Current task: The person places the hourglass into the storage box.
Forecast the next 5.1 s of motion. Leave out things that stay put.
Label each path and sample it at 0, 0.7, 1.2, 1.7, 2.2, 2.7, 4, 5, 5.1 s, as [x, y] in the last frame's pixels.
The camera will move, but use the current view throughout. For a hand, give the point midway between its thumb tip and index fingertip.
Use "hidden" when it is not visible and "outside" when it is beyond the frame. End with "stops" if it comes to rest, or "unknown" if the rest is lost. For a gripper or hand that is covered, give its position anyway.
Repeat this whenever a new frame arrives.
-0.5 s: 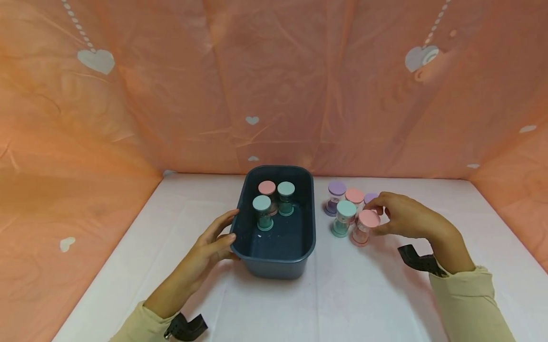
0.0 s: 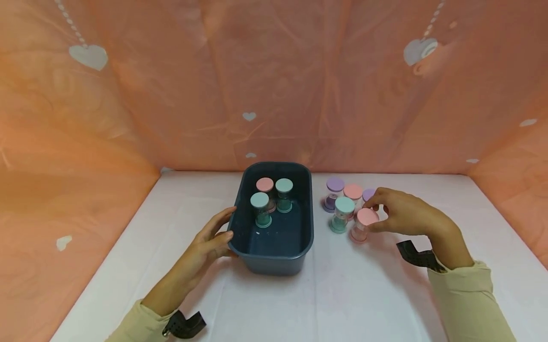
pink hourglass: [363, 225] [359, 220] [355, 222] [353, 221] [353, 214] [352, 202] [298, 189] [280, 208] [280, 208]
right hand: [361, 223] [356, 214] [352, 212] [350, 211] [350, 209] [350, 197] [287, 180] [271, 201] [271, 201]

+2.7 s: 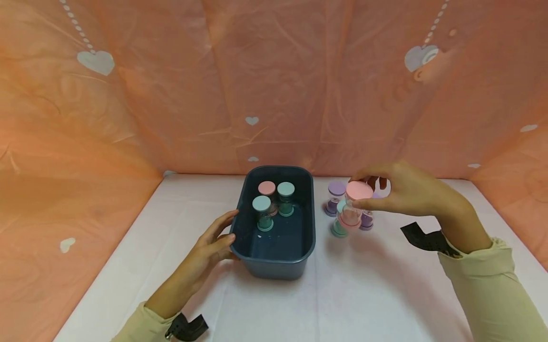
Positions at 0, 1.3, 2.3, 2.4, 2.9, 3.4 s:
pink hourglass: [354, 205] [300, 192] [282, 212] stops
right hand: [352, 201] [289, 183] [273, 204] stops

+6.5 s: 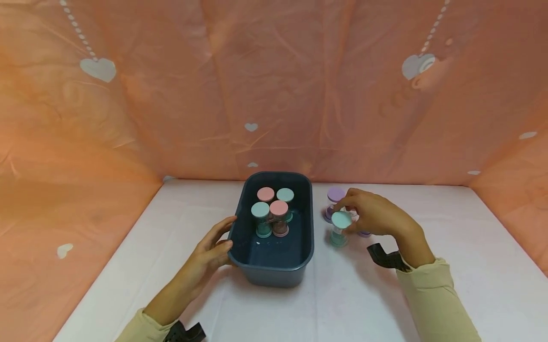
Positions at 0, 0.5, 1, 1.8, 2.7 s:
mint green hourglass: [340, 230] [339, 231] [336, 232] [337, 201] [337, 179]
right hand: [334, 225] [335, 226] [333, 224] [330, 193] [328, 168]

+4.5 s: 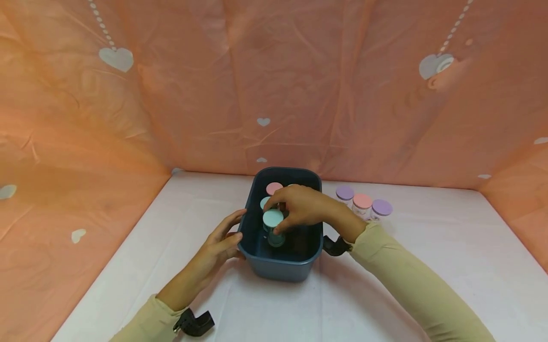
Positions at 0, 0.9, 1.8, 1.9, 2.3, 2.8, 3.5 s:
right hand: [266, 224] [262, 226] [258, 224] [258, 225] [260, 227] [260, 224] [296, 217]

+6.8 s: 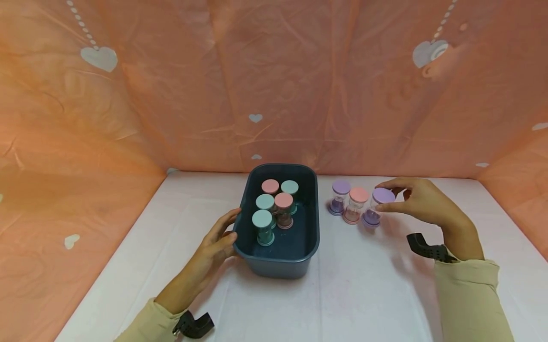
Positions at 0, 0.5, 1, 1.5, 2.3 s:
purple hourglass: [378, 207] [377, 204] [375, 201] [366, 189] [320, 180]
right hand: [372, 200] [372, 198] [370, 193] [361, 182] [314, 170]

